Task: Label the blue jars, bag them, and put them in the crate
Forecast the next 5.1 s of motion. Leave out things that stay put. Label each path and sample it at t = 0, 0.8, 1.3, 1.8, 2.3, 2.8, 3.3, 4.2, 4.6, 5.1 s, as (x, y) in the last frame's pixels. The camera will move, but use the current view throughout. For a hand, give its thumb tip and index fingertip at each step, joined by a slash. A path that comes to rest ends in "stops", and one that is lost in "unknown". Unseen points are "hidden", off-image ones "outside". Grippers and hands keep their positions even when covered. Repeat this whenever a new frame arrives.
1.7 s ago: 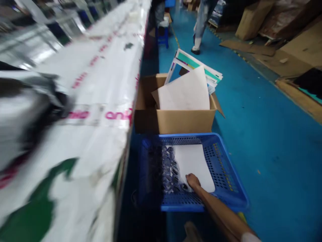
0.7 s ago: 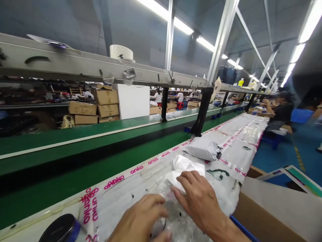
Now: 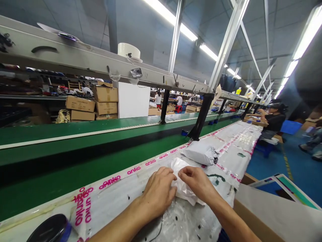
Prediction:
small clear plastic bag: (182, 179) (197, 154) (204, 164) (145, 199) (77, 204) (62, 180) (50, 207) (41, 226) (47, 226) (52, 224)
left hand: (173, 189)/(178, 182) (186, 201)/(179, 187) (184, 196)/(180, 184) (134, 185)/(129, 186) (40, 210)/(68, 204) (32, 196)/(37, 185) (9, 224)/(31, 209) outside outside outside
right hand: (178, 173)/(179, 180) (199, 157)/(199, 161) (219, 157)/(217, 157) (142, 171)/(148, 166) (106, 185)/(94, 198) (84, 194)/(75, 199) (85, 205)/(70, 212) (72, 233)/outside (75, 241)/outside outside

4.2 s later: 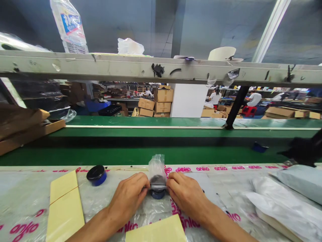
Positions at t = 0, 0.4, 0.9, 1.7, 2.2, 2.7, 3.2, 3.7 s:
blue jar with black lid: (158, 187) (158, 186) (158, 183) (161, 167) (170, 178) (169, 178) (169, 179) hidden
small clear plastic bag: (157, 172) (158, 174) (158, 174) (162, 163) (169, 175) (167, 172) (165, 177) hidden
left hand: (143, 188)/(148, 191) (143, 192)/(147, 196) (146, 192)/(148, 197) (153, 168)/(154, 171) (159, 164)/(158, 167) (162, 161)/(158, 169) (164, 197)/(166, 166) unknown
right hand: (171, 186)/(168, 188) (173, 192)/(169, 195) (171, 195)/(169, 195) (169, 170)/(169, 173) (181, 161)/(177, 160) (169, 189)/(166, 183) (170, 184)/(165, 169) (176, 165)/(174, 160)

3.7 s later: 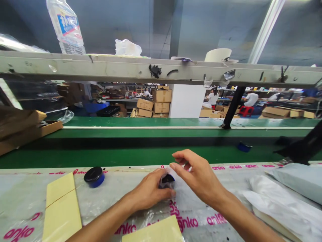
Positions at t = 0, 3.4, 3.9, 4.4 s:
blue jar with black lid: hidden (234, 143) (231, 142) (203, 142)

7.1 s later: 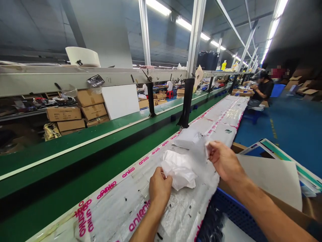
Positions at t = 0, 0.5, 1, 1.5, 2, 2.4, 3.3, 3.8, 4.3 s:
small clear plastic bag: (200, 149) (208, 167) (184, 173) (145, 204) outside outside outside outside outside
loose bunch of translucent plastic bags: (176, 173) (160, 188) (146, 190) (138, 201) stops
left hand: (167, 177)/(168, 174) (146, 180)/(149, 179) (130, 191)/(130, 175) (136, 194)/(138, 193) outside outside outside outside outside
right hand: (208, 145)/(208, 149) (208, 154)/(206, 157) (181, 166)/(182, 168) (139, 198)/(146, 195) outside outside outside outside outside

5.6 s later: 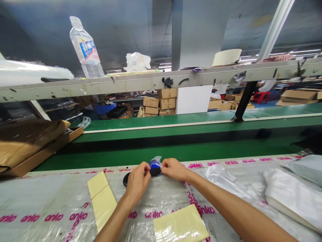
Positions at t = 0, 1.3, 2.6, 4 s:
blue jar with black lid: (155, 168) (166, 172) stops
small clear plastic bag: (156, 165) (166, 169) stops
small clear plastic bag: hidden hidden (230, 178) outside
loose bunch of translucent plastic bags: (224, 180) (223, 176) (232, 174) (238, 190)
left hand: (146, 173)/(150, 171) (171, 163)/(168, 164) (232, 172)/(224, 180) (218, 178)/(215, 177)
right hand: (164, 170)/(163, 172) (224, 193)/(226, 194) (236, 185)/(239, 194) outside

